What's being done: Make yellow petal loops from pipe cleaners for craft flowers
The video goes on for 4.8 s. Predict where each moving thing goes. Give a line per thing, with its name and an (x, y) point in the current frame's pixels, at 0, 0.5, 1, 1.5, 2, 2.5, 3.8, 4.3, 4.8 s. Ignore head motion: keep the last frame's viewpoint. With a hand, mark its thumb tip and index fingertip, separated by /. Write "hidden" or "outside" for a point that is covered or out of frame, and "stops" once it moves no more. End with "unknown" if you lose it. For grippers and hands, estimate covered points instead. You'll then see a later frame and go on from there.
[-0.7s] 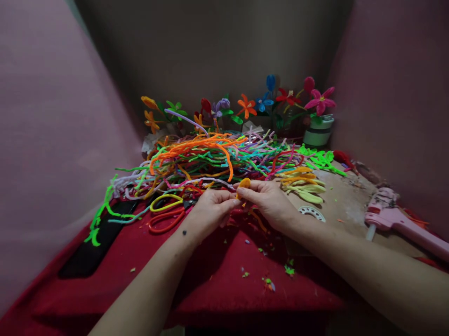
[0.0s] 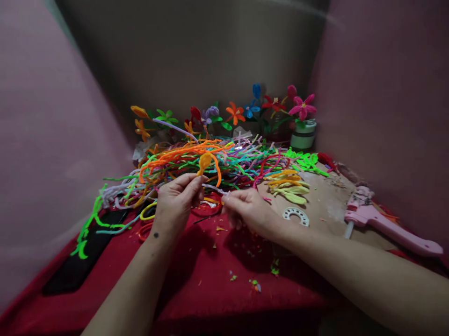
small yellow pipe cleaner petal loop: (205, 162) (272, 174) hidden hidden hidden hidden hidden hidden hidden
long golden-yellow pipe cleaner: hidden hidden (229, 207) (225, 189) (202, 164) (202, 185) (225, 195) (225, 185) (219, 181)
left hand: (205, 180)/(208, 183) (277, 169)/(274, 169) (208, 198)/(211, 201) (208, 208)/(208, 213) (209, 198)/(213, 199) (204, 182)/(208, 186) (219, 187)/(220, 192) (228, 191)/(232, 184) (227, 193)/(228, 194)
right hand: (224, 199)/(227, 217) (223, 234)/(243, 238) (231, 198)/(236, 208) (235, 195)/(227, 192) (237, 190)/(231, 180) (234, 200)/(225, 194) (234, 182)/(232, 176) (226, 193)/(222, 201) (223, 199)/(221, 210)

